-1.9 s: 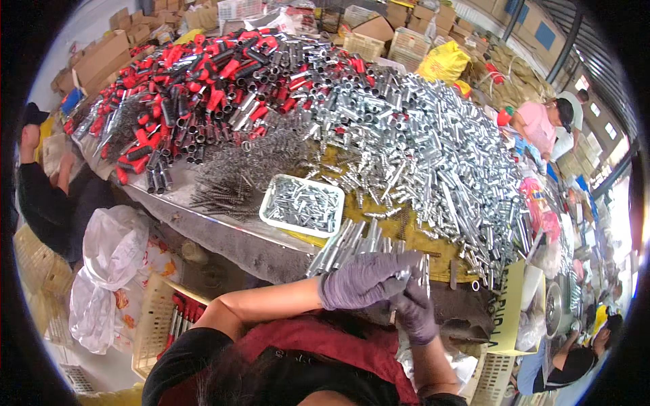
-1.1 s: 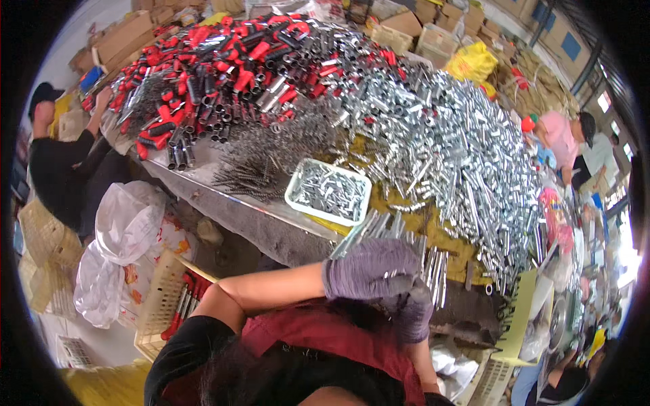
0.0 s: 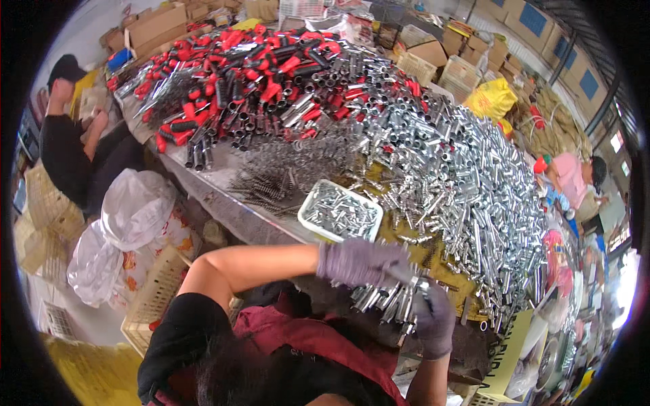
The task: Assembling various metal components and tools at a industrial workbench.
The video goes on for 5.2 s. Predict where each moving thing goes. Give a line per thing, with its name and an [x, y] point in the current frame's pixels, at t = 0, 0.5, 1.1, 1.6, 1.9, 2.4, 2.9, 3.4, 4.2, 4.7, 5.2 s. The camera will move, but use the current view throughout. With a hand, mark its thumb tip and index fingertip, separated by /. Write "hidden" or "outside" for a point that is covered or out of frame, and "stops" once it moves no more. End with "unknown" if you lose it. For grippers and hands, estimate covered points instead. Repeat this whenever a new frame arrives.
long silver metal tube: [422, 287] [292, 282] [397, 282] [406, 254] stops
short silver socket: [400, 274] [277, 242] [371, 296] [399, 272] stops
long silver metal tube: hidden hidden hidden hidden [415, 268] [437, 282] [414, 299] [471, 318] [437, 317] [413, 280] [351, 288]
short silver socket: hidden hidden hidden hidden hidden hidden hidden hidden hidden [403, 245] [336, 256]
left hand: [395, 282]/[403, 263] [278, 240]/[297, 253] [370, 309]/[373, 284] [386, 289]/[383, 257] [403, 273]/[415, 236] [410, 277]/[415, 262] [419, 290]/[427, 284] [471, 226]/[475, 213] [454, 210]/[458, 197] [412, 263]/[413, 262] [342, 258]/[356, 270]
right hand: [417, 296]/[426, 278] [326, 293]/[335, 268] [413, 257]/[404, 260] [459, 223]/[465, 232] [431, 269]/[440, 255] [434, 273]/[429, 262] [425, 301]/[397, 293] [469, 319]/[458, 313] [433, 325]/[433, 314] [407, 298]/[414, 290] [360, 297]/[385, 260]

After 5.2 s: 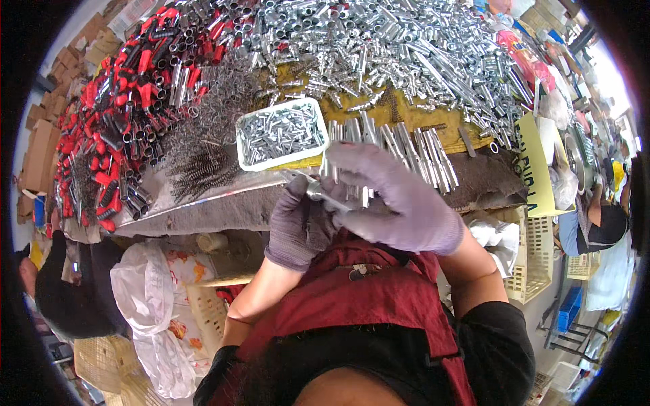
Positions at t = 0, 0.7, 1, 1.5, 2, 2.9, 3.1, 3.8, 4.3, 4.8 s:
long silver metal tube: [333, 201] [382, 148] hidden hidden hidden hidden hidden hidden hidden hidden
short silver socket: [297, 181] [383, 184] hidden hidden hidden hidden hidden hidden hidden hidden
long silver metal tube: hidden hidden [424, 68] [442, 117] [469, 139] [430, 126] [373, 139] [438, 162] hidden hidden
short silver socket: hidden hidden hidden hidden hidden [404, 100] [341, 126] [425, 192] hidden hidden
left hand: [303, 177]/[326, 178] [388, 189]/[394, 201] [418, 240]/[417, 224] [430, 115]/[439, 90] [460, 130]/[477, 104] [417, 100]/[409, 88] [338, 129]/[350, 117] [430, 206]/[420, 206] [440, 209]/[438, 218] [425, 136]/[413, 106]
right hand: [347, 205]/[342, 148] [374, 108]/[389, 120] [431, 75]/[435, 71] [449, 117]/[428, 126] [475, 135]/[462, 147] [441, 146]/[442, 130] [383, 150]/[380, 122] [440, 124]/[431, 140] [438, 76]/[443, 76] [439, 104]/[441, 94]

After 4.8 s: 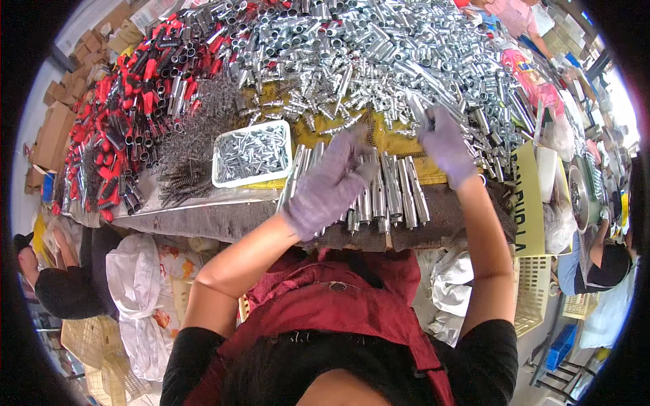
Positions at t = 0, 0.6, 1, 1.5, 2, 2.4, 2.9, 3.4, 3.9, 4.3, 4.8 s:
long silver metal tube: [419, 112] [409, 225] [423, 225] [440, 225] [462, 181] [406, 192] [302, 179] [391, 184] hidden hidden hidden
short silver socket: hidden hidden hidden hidden [441, 129] [391, 193] [313, 209] [369, 189] hidden hidden hidden
long silver metal tube: hidden hidden hidden hidden hidden hidden hidden hidden hidden [449, 144] [406, 181]
left hand: [377, 170]/[373, 137] [405, 238]/[410, 219] [421, 256]/[430, 235] [410, 79]/[414, 71] [442, 144]/[439, 124] [399, 205]/[396, 181] [339, 225]/[334, 203] [402, 203]/[399, 185] [415, 222]/[423, 190] [414, 140]/[409, 112] [398, 164]/[396, 157]
right hand: [420, 133]/[425, 122] [425, 230]/[384, 209] [431, 240]/[398, 210] [443, 220]/[433, 216] [457, 195]/[466, 173] [419, 191]/[419, 177] [314, 264]/[315, 205] [407, 174]/[416, 160] [443, 116]/[441, 106] [459, 139]/[451, 136] [396, 185]/[398, 158]

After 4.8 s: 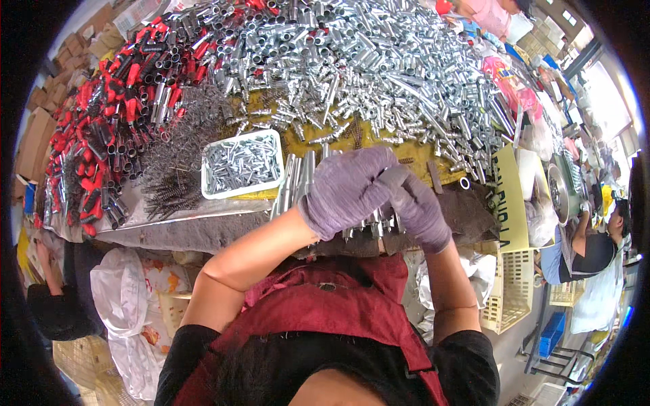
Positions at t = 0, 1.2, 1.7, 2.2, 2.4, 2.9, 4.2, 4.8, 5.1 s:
long silver metal tube: [398, 188] [407, 205] [407, 202] [448, 187] [437, 187] [457, 175] [393, 212] hidden hidden
short silver socket: hidden hidden hidden hidden hidden [380, 67] [374, 237] hidden hidden
left hand: [392, 173]/[388, 165] [400, 215]/[415, 192] [398, 199]/[405, 184] [401, 143]/[404, 118] [367, 70]/[361, 55] [380, 77]/[380, 72] [399, 249]/[400, 229] [395, 229]/[401, 203] [398, 174]/[390, 135]
right hand: [389, 192]/[387, 165] [427, 203]/[383, 185] [408, 205]/[392, 209] [442, 186]/[431, 183] [427, 198]/[430, 187] [448, 192]/[455, 176] [384, 191]/[390, 173] [429, 120]/[430, 120] [418, 136]/[423, 125]

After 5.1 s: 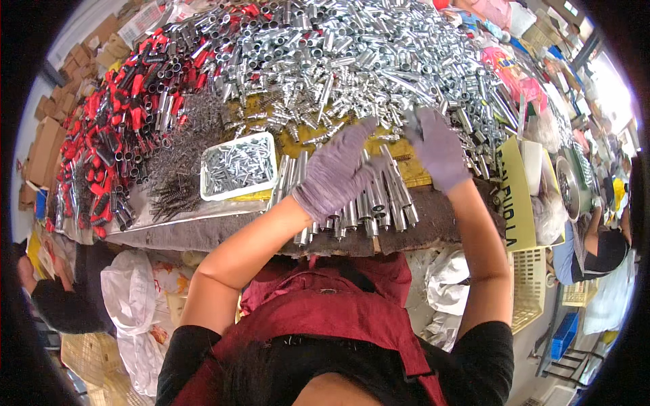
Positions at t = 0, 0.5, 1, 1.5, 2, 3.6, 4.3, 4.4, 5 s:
long silver metal tube: [412, 122] [401, 187] [410, 208] [435, 171] [429, 185] [314, 235] hidden hidden hidden
long silver metal tube: hidden hidden hidden hidden hidden hidden [403, 80] [401, 78] [362, 162]
left hand: [388, 169]/[378, 130] [390, 196]/[399, 168] [398, 212]/[411, 192] [371, 86]/[365, 69] [346, 61]/[344, 55] [293, 193]/[279, 184] [368, 238]/[381, 214] [367, 222]/[377, 198] [344, 162]/[349, 126]
right hand: [412, 131]/[417, 119] [404, 194]/[390, 184] [407, 204]/[386, 195] [420, 195]/[417, 180] [421, 196]/[422, 187] [324, 267]/[335, 244] [405, 89]/[407, 82] [404, 90]/[407, 84] [365, 168]/[356, 183]

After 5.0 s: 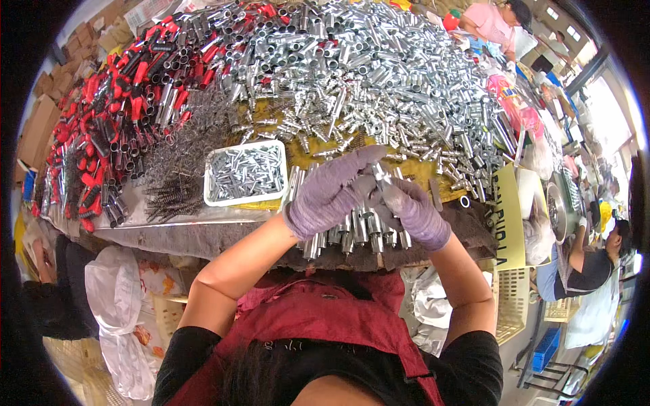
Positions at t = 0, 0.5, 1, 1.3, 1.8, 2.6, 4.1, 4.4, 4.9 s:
long silver metal tube: [384, 185] [386, 221] [421, 242] [423, 240] [423, 246] [447, 217] hidden hidden hidden
left hand: [367, 183]/[374, 148] [386, 229]/[393, 215] [413, 248]/[418, 239] [419, 249]/[425, 239] [414, 220]/[430, 198] [322, 76]/[324, 78] [357, 226]/[364, 238] [346, 225]/[361, 240] [376, 243]/[386, 212]
right hand: [389, 192]/[372, 203] [396, 214]/[363, 197] [433, 244]/[386, 215] [432, 240]/[389, 216] [428, 228]/[409, 225] [437, 228]/[442, 215] [423, 98]/[424, 96] [419, 93]/[418, 91] [374, 256]/[371, 229]

